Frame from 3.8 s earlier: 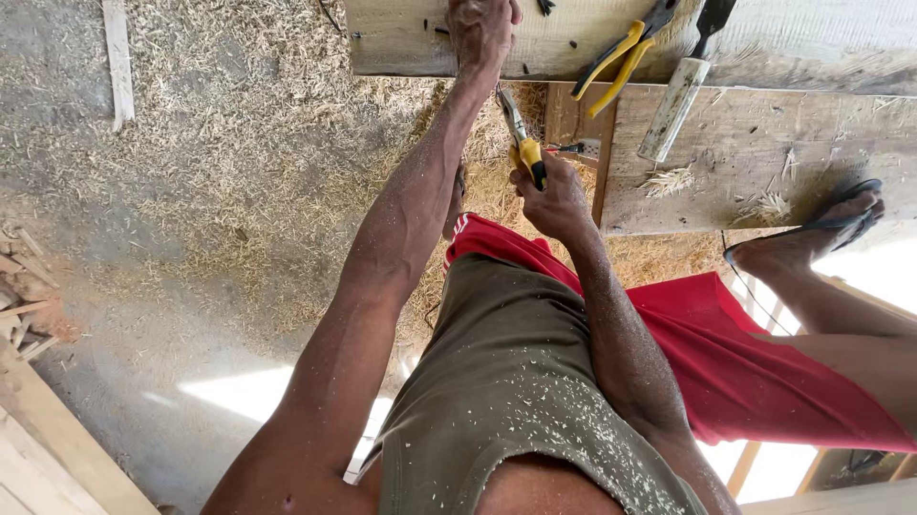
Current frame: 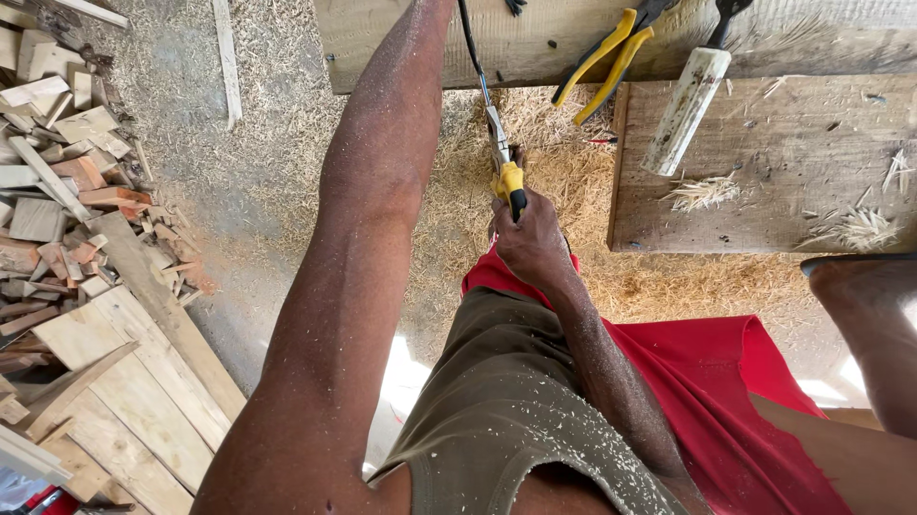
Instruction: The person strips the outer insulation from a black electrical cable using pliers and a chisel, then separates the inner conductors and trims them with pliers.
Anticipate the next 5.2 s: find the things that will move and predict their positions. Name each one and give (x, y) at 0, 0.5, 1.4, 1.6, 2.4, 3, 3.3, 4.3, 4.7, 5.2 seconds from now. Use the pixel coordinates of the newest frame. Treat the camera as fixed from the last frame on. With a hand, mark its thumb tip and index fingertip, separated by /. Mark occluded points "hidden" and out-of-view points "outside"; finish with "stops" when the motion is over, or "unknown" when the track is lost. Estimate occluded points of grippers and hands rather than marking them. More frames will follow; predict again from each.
black electrical cable: (470, 43) (458, 37) (432, 26) (436, 73) (502, 108) (442, 160) (437, 86) (443, 63) (451, 65) (435, 13)
yellow-handled combination pliers: (506, 163) (529, 169) (793, 92) (860, 113) (823, 150) stops
right hand: (496, 202)/(499, 213) (516, 204)/(513, 205) (752, 119)/(721, 137) (841, 92)/(849, 110) (508, 113)/(522, 104) (459, 228)/(463, 232) (482, 151)/(473, 155) (469, 187)/(469, 183) (455, 107)/(445, 112) (439, 210)/(438, 217)

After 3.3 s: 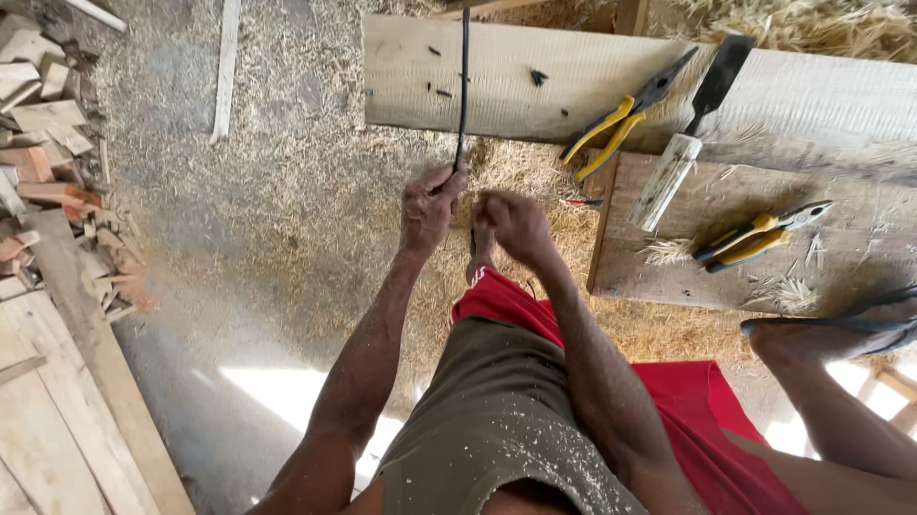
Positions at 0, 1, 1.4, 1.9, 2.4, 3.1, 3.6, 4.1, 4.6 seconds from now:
black electrical cable: (460, 143) (467, 125) (476, 128) (468, 85) (502, 120) (566, 129) (539, 105) (529, 96) (452, 63)
white-handled chisel: (689, 136) (689, 136) (689, 136) (689, 136) (689, 136) (689, 136) (683, 137) (704, 127) (619, 136)
left hand: (461, 169)/(465, 182) (467, 161)/(469, 184) (468, 257)/(476, 263) (467, 103)/(466, 92) (468, 158)/(480, 154) (517, 171)/(520, 162) (511, 133)/(511, 136) (514, 116)/(517, 127) (439, 90)/(449, 101)
right hand: (490, 202)/(479, 205) (472, 232)/(471, 229) (477, 162)/(465, 165) (442, 250)/(439, 256) (519, 142)/(502, 139) (563, 148)/(551, 155) (657, 160)/(678, 155) (671, 172)/(673, 179) (619, 188)/(630, 189)

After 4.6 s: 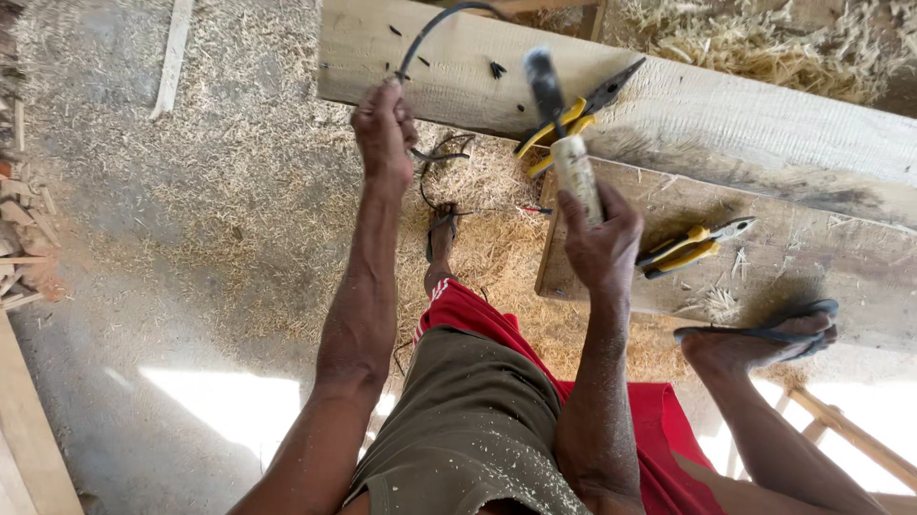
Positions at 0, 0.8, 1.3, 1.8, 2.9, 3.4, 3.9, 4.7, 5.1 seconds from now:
black electrical cable: (410, 54) (444, 124) (442, 138) (440, 128) (480, 123) (480, 121) (481, 119) (479, 121) (494, 122)
white-handled chisel: (566, 140) (677, 154) (674, 151) (679, 156) (674, 161) (674, 161) (674, 161) (557, 188) (515, 212)
left hand: (395, 80)/(405, 93) (410, 219)/(415, 214) (396, 205)/(401, 201) (432, 173)/(444, 161) (464, 157)/(469, 143) (471, 144)/(478, 143) (473, 147)/(476, 152) (475, 145)/(487, 152) (490, 150)/(499, 154)
right hand: (564, 192)/(576, 195) (651, 179)/(643, 189) (642, 180)/(666, 187) (655, 187)/(643, 193) (599, 146)/(606, 143) (546, 155)/(604, 126) (693, 209)/(683, 223) (546, 246)/(568, 207) (512, 261)/(539, 222)

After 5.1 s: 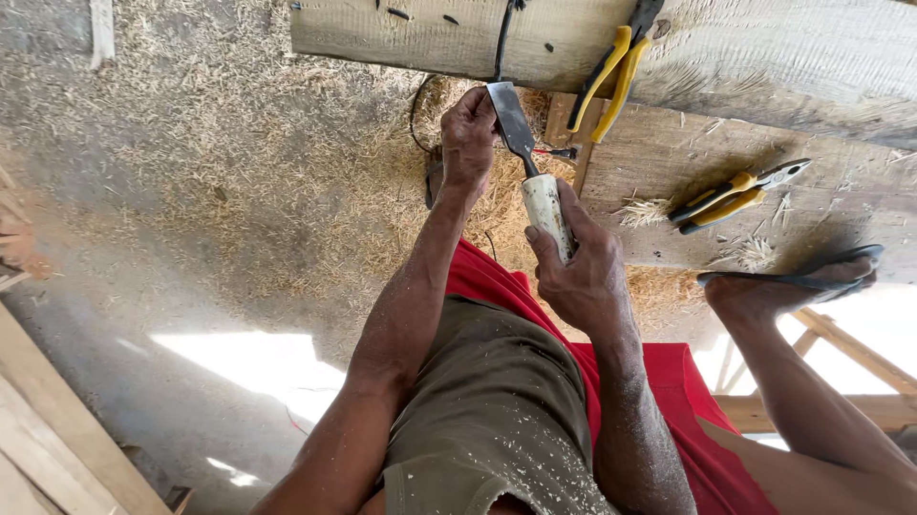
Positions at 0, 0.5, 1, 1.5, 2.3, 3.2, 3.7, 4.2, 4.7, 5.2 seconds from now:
black electrical cable: (500, 57) (501, 59) (497, 46) (496, 41) (495, 22) (536, 59) (621, 94) (637, 84) (606, 54) (717, 81)
white-handled chisel: (536, 177) (537, 175) (523, 172) (519, 168) (513, 152) (710, 120) (687, 131) (695, 129) stops
left hand: (497, 93)/(507, 96) (501, 97)/(511, 86) (495, 99)/(505, 83) (494, 94)/(502, 74) (496, 92)/(510, 80) (522, 114)/(529, 108) (570, 143)/(571, 134) (560, 143)/(561, 129) (519, 97)/(522, 93) (601, 122)/(596, 136)
right hand: (534, 233)/(562, 184) (535, 226)/(566, 181) (519, 220)/(553, 171) (512, 216)/(545, 170) (505, 198)/(539, 158) (671, 141)/(724, 135) (650, 151)/(669, 157) (619, 135)/(595, 132) (599, 119)/(585, 105) (655, 134)/(633, 138)

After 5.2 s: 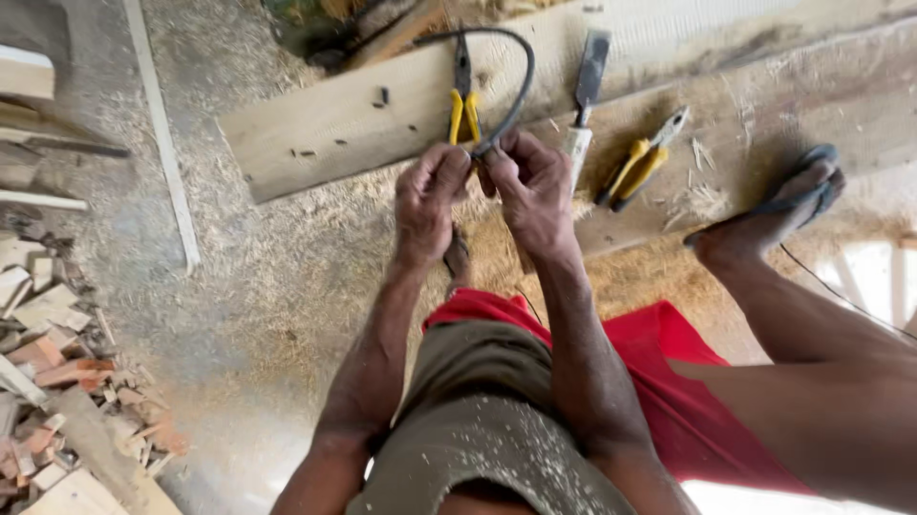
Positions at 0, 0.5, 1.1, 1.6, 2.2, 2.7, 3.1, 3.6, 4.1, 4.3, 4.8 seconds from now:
black electrical cable: (520, 97) (511, 127) (494, 131) (480, 123) (439, 129) (453, 136) (442, 145) (455, 137) (443, 150) (422, 154) (411, 140)
left hand: (456, 161)/(470, 172) (453, 175)/(469, 195) (467, 191)/(460, 180) (450, 187)/(446, 166) (441, 190)/(434, 172) (444, 200)/(443, 184) (441, 206)/(443, 186) (441, 196)/(450, 181) (439, 209)/(448, 210) (431, 190)/(438, 191) (426, 161)/(427, 161)
right hand: (492, 152)/(482, 162) (489, 168)/(491, 173) (482, 170)/(486, 178) (471, 164)/(469, 165) (453, 172)/(449, 160) (463, 180)/(457, 173) (459, 179)/(454, 175) (463, 172)/(458, 172) (459, 175)/(452, 176) (503, 146)/(496, 148) (556, 161)/(610, 133)

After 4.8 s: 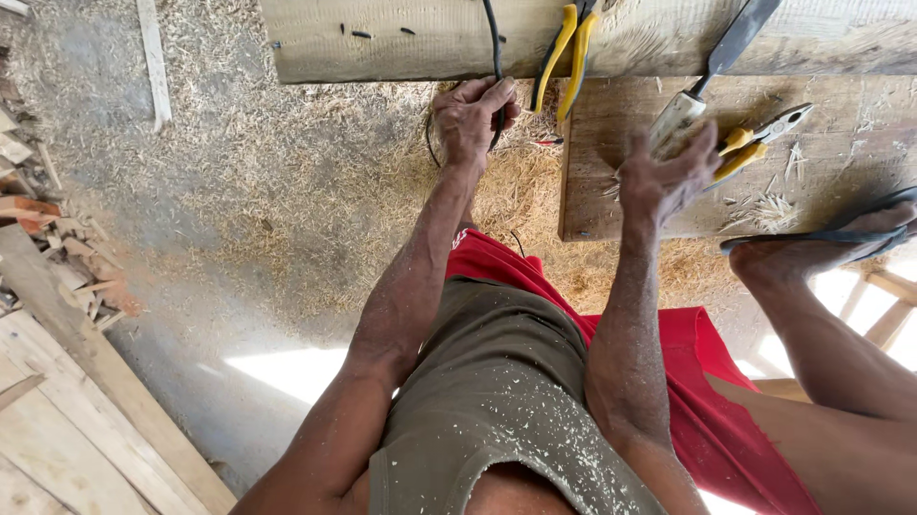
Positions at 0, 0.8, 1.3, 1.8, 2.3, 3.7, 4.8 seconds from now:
black electrical cable: (496, 51) (496, 42) (499, 43) (497, 41) (496, 30) (487, 26) (487, 18)
white-handled chisel: (693, 96) (523, 149) (521, 145) (515, 156) (516, 151) (565, 116) (516, 138)
left hand: (506, 83)/(506, 83) (498, 79)/(501, 77) (499, 80)/(504, 77) (501, 81)/(504, 77) (505, 75)/(503, 73) (493, 58)/(497, 63) (491, 62)/(496, 57)
right hand: (644, 124)/(724, 112) (538, 219)/(566, 164) (532, 214)/(558, 159) (517, 219)/(550, 167) (513, 213)/(548, 166) (560, 179)/(598, 136) (516, 201)/(545, 151)

